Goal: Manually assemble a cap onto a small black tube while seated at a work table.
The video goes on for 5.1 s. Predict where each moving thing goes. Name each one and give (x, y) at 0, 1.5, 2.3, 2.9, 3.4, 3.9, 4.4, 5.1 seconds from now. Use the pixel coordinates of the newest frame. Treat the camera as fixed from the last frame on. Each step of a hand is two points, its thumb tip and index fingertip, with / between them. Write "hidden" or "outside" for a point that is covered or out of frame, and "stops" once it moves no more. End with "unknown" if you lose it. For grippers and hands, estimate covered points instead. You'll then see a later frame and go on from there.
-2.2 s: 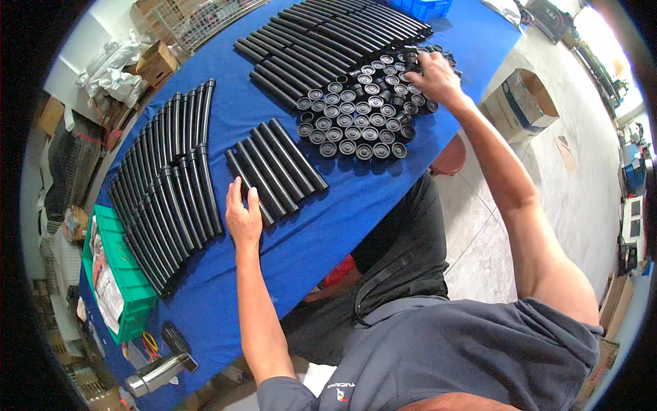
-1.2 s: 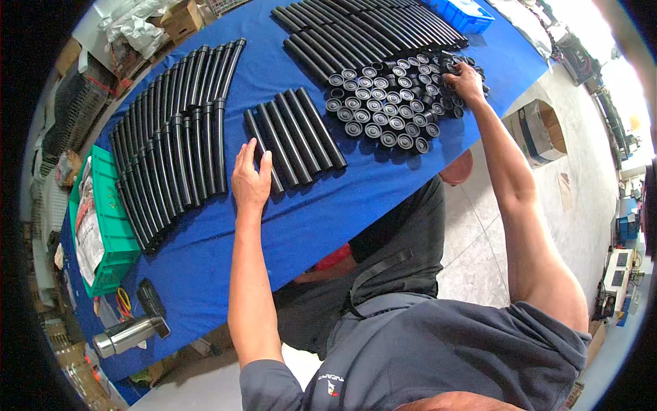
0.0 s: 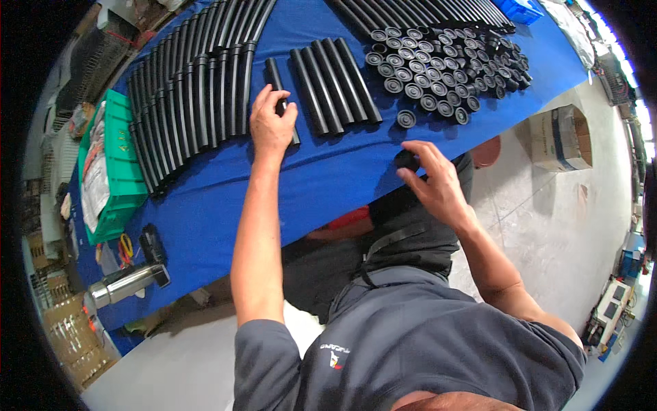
black plastic tube: (282, 102) (308, 196) (298, 212) (282, 210) (286, 203) (294, 216) (298, 206) (256, 177)
round black cap: (407, 160) (373, 151) stops
left hand: (291, 102)/(284, 92) (297, 215)/(295, 194) (285, 240)/(279, 225) (290, 235)/(282, 212) (282, 223)/(283, 227) (292, 230)/(281, 216) (298, 235)/(304, 235) (259, 170)/(264, 158)
right hand: (403, 170)/(409, 143) (313, 214)/(290, 181) (322, 216)/(300, 197) (320, 222)/(300, 194) (317, 206)/(307, 189) (323, 212)/(299, 191) (317, 204)/(307, 192) (317, 223)/(329, 217)

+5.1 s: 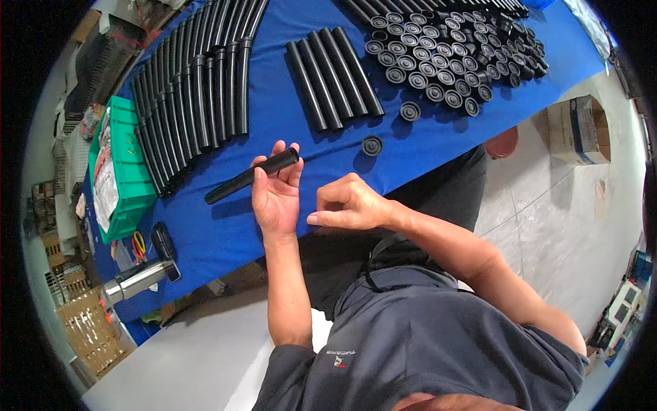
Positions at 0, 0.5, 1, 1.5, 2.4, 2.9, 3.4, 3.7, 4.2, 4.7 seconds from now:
black plastic tube: (253, 176) (248, 183) (252, 182) (259, 183) (264, 174) (273, 175) (272, 174) (275, 177) (281, 170) (283, 170)
round black cap: (372, 146) (374, 138) (317, 169) (324, 170) (331, 165) (339, 161) (338, 165) (338, 164) (345, 160) (348, 158)
left hand: (257, 168)/(261, 156) (264, 175)/(267, 163) (282, 176)/(268, 161) (294, 178)/(277, 165) (301, 166)/(287, 155) (283, 169)/(281, 159) (280, 170)/(283, 159) (267, 176)/(271, 164) (259, 175)/(257, 163) (262, 174)/(261, 163)
right hand: (314, 222)/(329, 215) (371, 162)/(365, 134) (321, 183)/(314, 157) (326, 180)/(318, 160) (327, 177)/(321, 151) (327, 174)/(324, 153) (326, 176)/(323, 153) (325, 181)/(316, 136) (325, 172)/(322, 148) (327, 174)/(328, 153)

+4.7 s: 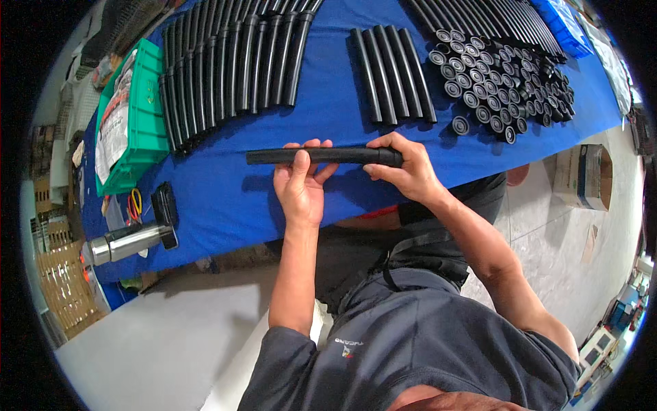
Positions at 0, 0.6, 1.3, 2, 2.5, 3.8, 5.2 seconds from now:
black plastic tube: (322, 155) (310, 169) (309, 167) (306, 154) (307, 156) (305, 176) (306, 176)
round black cap: (391, 157) (372, 179) hidden hidden hidden hidden (372, 185)
left hand: (299, 155)/(299, 144) (293, 169)/(292, 154) (297, 164)/(297, 151) (302, 149)/(299, 142) (303, 149)/(300, 142) (291, 171)/(293, 161) (296, 171)/(296, 158)
right hand: (367, 168)/(369, 148) (354, 189)/(353, 165) (354, 185)/(355, 162) (357, 177)/(356, 155) (356, 177)/(355, 153) (351, 195)/(348, 164) (352, 197)/(349, 181)

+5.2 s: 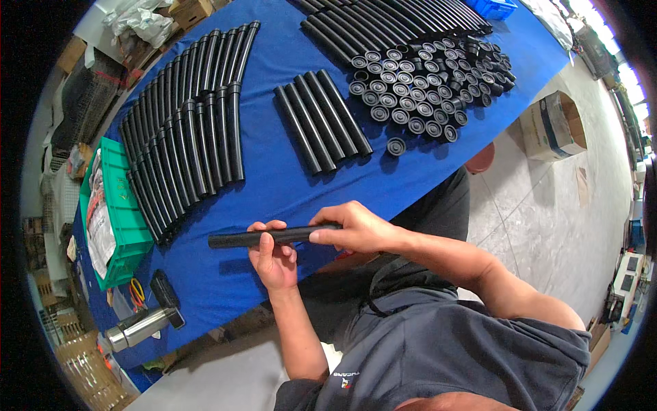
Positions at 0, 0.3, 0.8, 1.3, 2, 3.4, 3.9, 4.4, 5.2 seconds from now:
round black cap: (334, 228) (335, 229) (338, 222) (334, 228) (335, 230) (339, 221) (334, 229) (340, 218) (340, 214)
right hand: (318, 244)/(313, 230) (318, 239)/(313, 219) (317, 234)/(314, 221) (319, 240)/(316, 225) (322, 247)/(317, 232) (319, 236)/(314, 218) (316, 238)/(314, 225) (321, 236)/(316, 218) (322, 229)/(316, 212)

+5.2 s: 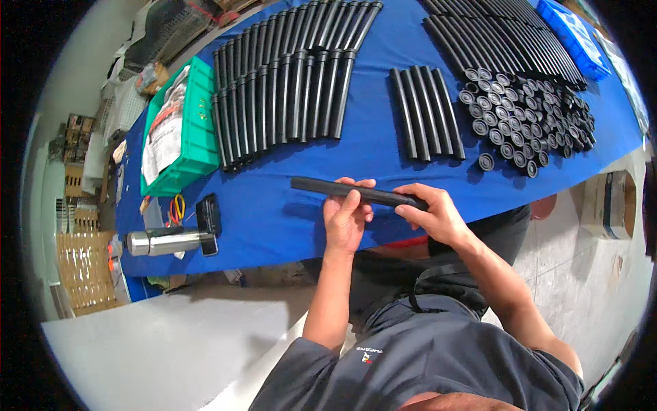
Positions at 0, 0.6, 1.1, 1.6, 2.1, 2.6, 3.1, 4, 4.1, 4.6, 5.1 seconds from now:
black plastic tube: (358, 192) (362, 192) (361, 195) (364, 194) (360, 196) (359, 195) (376, 208) (204, 58) (198, 67) (209, 76) (215, 74)
round black cap: (419, 203) (424, 203) (423, 204) (424, 206) (421, 205) (421, 207) (440, 192) (210, 23) (200, 37) (208, 51) (215, 50)
left hand: (351, 191)/(350, 180) (354, 190)/(352, 180) (350, 191)/(351, 181) (353, 190)/(353, 180) (347, 191)/(347, 180) (344, 192)/(343, 181) (328, 223)/(318, 200) (206, 62)/(203, 68) (203, 68)/(199, 74) (208, 81)/(205, 85) (218, 80)/(209, 85)
right hand: (398, 210)/(397, 193) (404, 210)/(401, 194) (405, 212)/(403, 198) (405, 211)/(406, 191) (402, 213)/(398, 202) (400, 210)/(401, 186) (420, 201)/(413, 195) (339, 238)/(320, 237) (339, 242)/(320, 241) (335, 240)/(319, 240) (333, 238)/(318, 237)

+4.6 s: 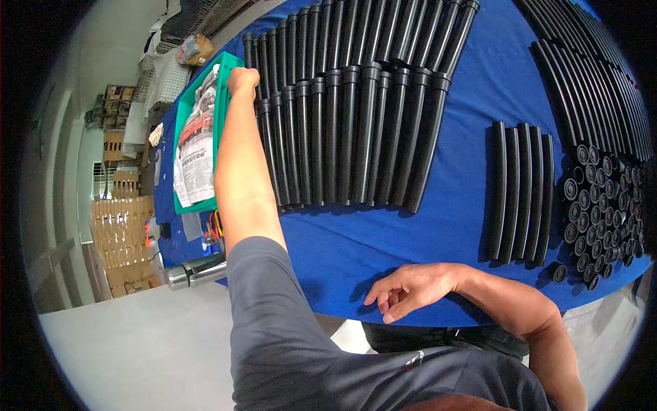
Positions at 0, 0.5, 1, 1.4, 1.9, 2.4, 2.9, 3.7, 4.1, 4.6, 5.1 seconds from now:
black plastic tube: (498, 190) (498, 190) (498, 190) (498, 190) (498, 190) (458, 195) (377, 265) (421, 299) (416, 306) (416, 308) (439, 313)
round black cap: (557, 272) (557, 272) (557, 272) (557, 272) (558, 259) (538, 272) (460, 241) stops
left hand: (250, 73)/(247, 75) (263, 72)/(252, 76) (268, 63)/(260, 60) (420, 225)/(418, 209) (496, 249)/(500, 210) (444, 226)/(430, 186) (362, 271)/(366, 249) (388, 293)/(398, 278) (385, 302)/(394, 286) (381, 288)/(388, 278) (416, 302)/(413, 300)
right hand: (387, 321)/(369, 305) (385, 318)/(369, 302) (386, 322)/(383, 314) (393, 346)/(395, 330) (540, 275)/(558, 253) (529, 280)/(544, 263) (468, 249)/(469, 243) (442, 302)/(447, 274) (440, 307)/(442, 280) (437, 322)/(439, 290) (441, 313)/(444, 290)

